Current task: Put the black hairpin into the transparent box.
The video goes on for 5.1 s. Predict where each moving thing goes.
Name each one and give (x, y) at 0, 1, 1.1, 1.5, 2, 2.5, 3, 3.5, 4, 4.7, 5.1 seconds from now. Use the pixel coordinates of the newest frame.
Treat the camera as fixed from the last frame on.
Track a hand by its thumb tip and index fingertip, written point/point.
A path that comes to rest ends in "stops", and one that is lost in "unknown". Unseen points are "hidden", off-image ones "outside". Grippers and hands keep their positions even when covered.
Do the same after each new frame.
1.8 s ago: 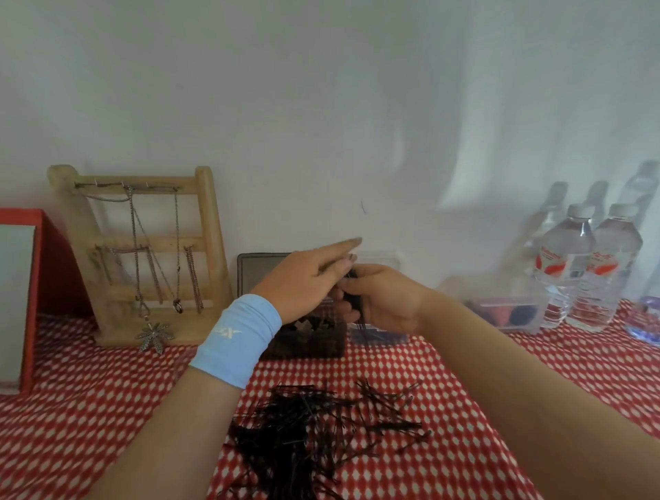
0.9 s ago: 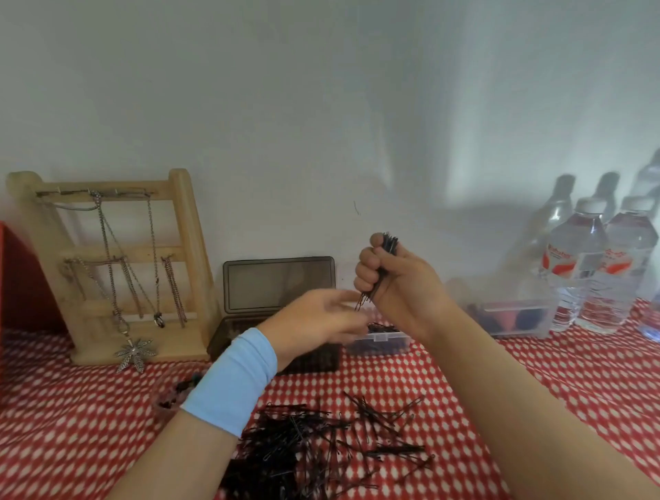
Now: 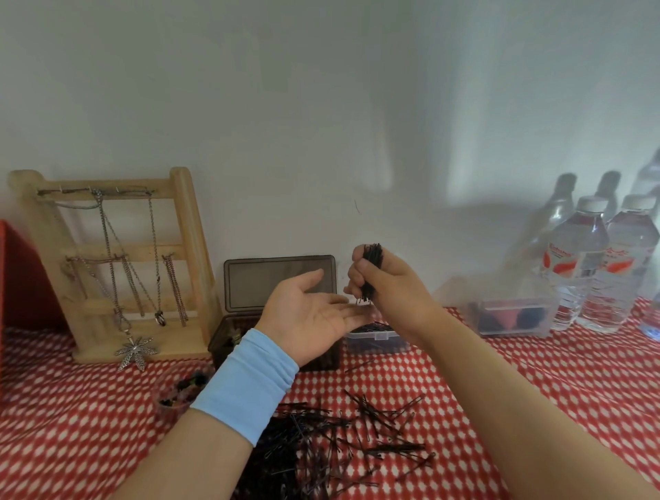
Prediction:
bunch of black hairpins: (370, 271) (371, 325) stops
pile of loose black hairpins: (294, 454) (294, 454) (294, 454) (294, 454) (294, 454) (296, 483) (293, 477) (292, 477) (286, 468) (291, 453) (311, 440)
left hand: (330, 268)/(358, 299) (347, 298)/(359, 293) (363, 314)/(367, 311) (354, 320)/(356, 324) (378, 452)/(371, 377) (384, 476)/(372, 402) (351, 458)/(349, 388) (347, 447)/(349, 403) outside/(310, 404) outside/(267, 465) (323, 468)/(324, 368)
right hand: (358, 263)/(347, 264) (378, 302)/(363, 294) (387, 312)/(363, 310) (367, 321)/(354, 326) (369, 376)/(353, 375) (412, 458)/(386, 415) (369, 432)/(352, 414) (373, 428)/(354, 417) outside/(289, 412) outside/(306, 422) (332, 472)/(326, 392)

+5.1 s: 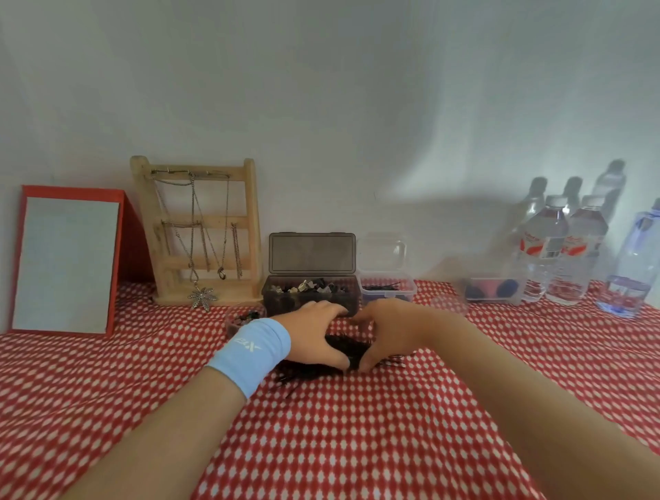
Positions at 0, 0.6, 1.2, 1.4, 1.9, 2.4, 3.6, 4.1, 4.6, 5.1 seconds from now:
bunch of black hairpins: hidden hidden (362, 330) (377, 331) (383, 296) (376, 270) (375, 279) (382, 275) (402, 241) (393, 256)
pile of loose black hairpins: (338, 355) (331, 353) (318, 362) (309, 360) (318, 353) stops
left hand: (349, 363)/(348, 307) (344, 362)/(345, 318) (355, 336)/(357, 316) (344, 329)/(345, 326) (358, 273)/(369, 269) (367, 251)/(372, 237) (368, 253)/(379, 250) (371, 249)/(380, 238) (372, 245)/(391, 263) (369, 218)/(369, 220)
right hand: (355, 365)/(349, 324) (350, 354)/(338, 339) (368, 332)/(355, 328) (376, 333)/(371, 335) (371, 297)/(363, 298) (360, 272)/(360, 279) (356, 272)/(355, 276) (364, 265)/(366, 268) (394, 228)/(394, 228) (381, 245)/(376, 248)

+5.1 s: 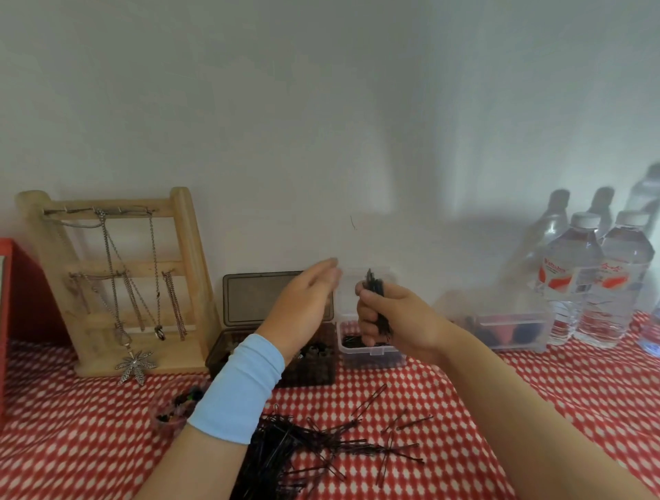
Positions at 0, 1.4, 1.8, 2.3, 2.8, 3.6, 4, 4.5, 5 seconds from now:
bunch of black hairpins: (377, 304) (374, 338) stops
pile of loose black hairpins: (270, 454) (270, 454) (270, 454) (270, 454) (292, 476) (287, 451) (279, 446) (273, 452) (260, 444)
left hand: (338, 263)/(343, 260) (362, 342)/(363, 336) (371, 340)/(381, 317) (395, 486)/(375, 406) (354, 443)/(358, 398) (307, 496)/(309, 413) (291, 474)/(290, 412) (281, 491)/(283, 407) (253, 485)/(258, 427)
right hand: (360, 292)/(354, 298) (391, 328)/(378, 330) (396, 322)/(376, 325) (399, 413)/(371, 406) (378, 433)/(364, 428) (314, 482)/(309, 433) (311, 470)/(299, 436) (323, 447)/(306, 421) (296, 434)/(302, 429)

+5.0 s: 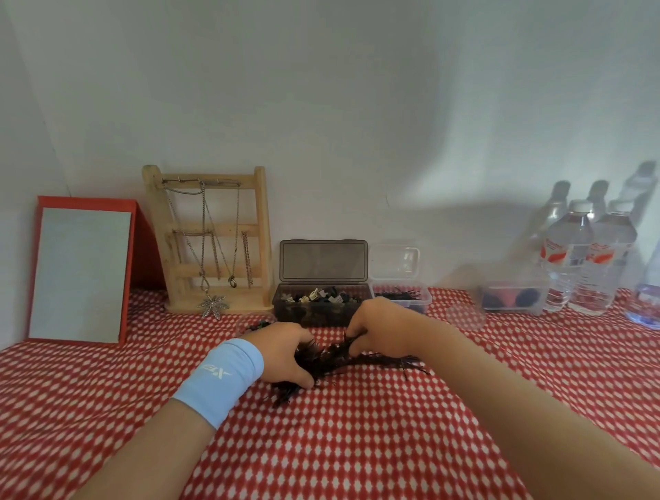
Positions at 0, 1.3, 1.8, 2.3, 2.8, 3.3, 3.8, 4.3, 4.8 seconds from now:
bunch of black hairpins: (390, 361) (390, 361) (390, 361) (390, 361) (395, 356) (392, 351) (389, 350) (410, 319) (411, 332)
pile of loose black hairpins: (315, 363) (312, 377) stops
tiny hair clip: hidden (346, 338) (272, 308) hidden hidden hidden hidden hidden hidden
left hand: (317, 380)/(316, 347) (342, 337)/(348, 335) (268, 303)/(275, 314) (300, 309)/(308, 302) (381, 362)/(383, 345) (387, 357)/(387, 350) (384, 354)/(384, 347) (380, 320)/(379, 331) (394, 315)/(387, 316)
right hand: (349, 347)/(351, 346) (352, 338)/(340, 330) (274, 310)/(272, 306) (331, 307)/(321, 310) (405, 367)/(391, 350) (392, 351)/(377, 340) (394, 349)/(377, 339) (406, 323)/(408, 334) (395, 330)/(399, 343)

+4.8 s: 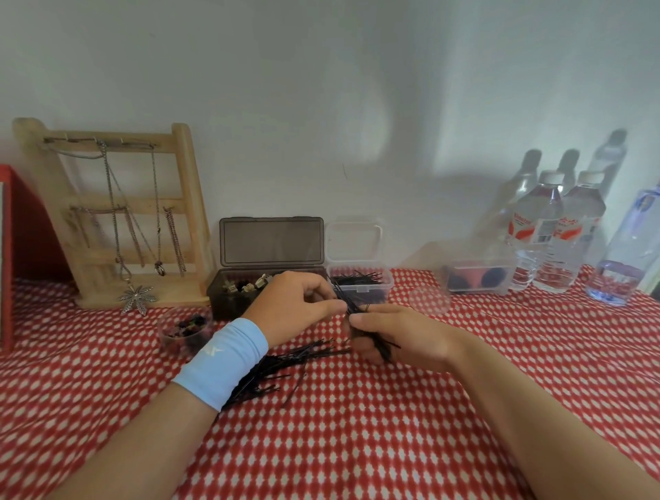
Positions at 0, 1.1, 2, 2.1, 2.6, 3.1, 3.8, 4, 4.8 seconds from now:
bunch of black hairpins: (365, 325) (366, 327) (377, 317) (385, 302) (392, 285) (396, 280) (387, 285) (388, 292) (350, 262)
left hand: (347, 305)/(339, 306) (342, 285)/(361, 279) (359, 285)/(370, 252) (378, 297)/(370, 268) (377, 315)/(380, 336) (375, 301)/(378, 299) (361, 287)/(393, 307) (356, 291)/(367, 302) (329, 235)/(346, 238)
right hand: (348, 323)/(351, 339) (349, 320)/(339, 322) (358, 310)/(355, 306) (368, 289)/(367, 284) (376, 275)/(382, 265) (382, 271)/(388, 259) (375, 275)/(370, 277) (374, 282)/(364, 281) (350, 269)/(341, 265)

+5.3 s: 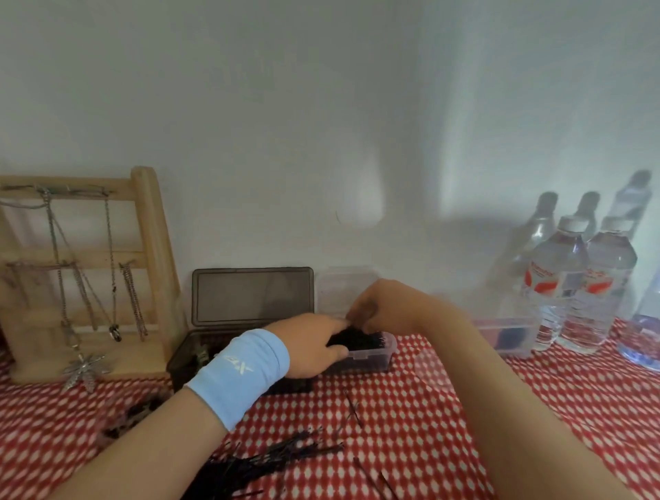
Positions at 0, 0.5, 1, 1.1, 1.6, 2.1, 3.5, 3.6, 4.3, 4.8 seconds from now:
pile of loose black hairpins: (235, 472) (235, 472) (235, 472) (235, 472) (235, 472) (235, 472) (235, 472) (235, 472) outside (303, 463)
left hand: (351, 345)/(359, 323) (362, 352)/(364, 312) (356, 362)/(358, 315) (372, 359)/(364, 313) (355, 321)/(354, 302) (318, 478)/(308, 403) (108, 483)/(130, 472) (109, 450)/(106, 435) outside/(169, 450) (274, 472)/(279, 442)
right hand: (367, 330)/(345, 320) (368, 315)/(358, 312) (406, 357)/(394, 346) (403, 362)/(389, 350) (403, 322)/(398, 324) (355, 410)/(353, 387) outside/(154, 460) outside/(151, 451) outside/(179, 460) (304, 480)/(299, 448)

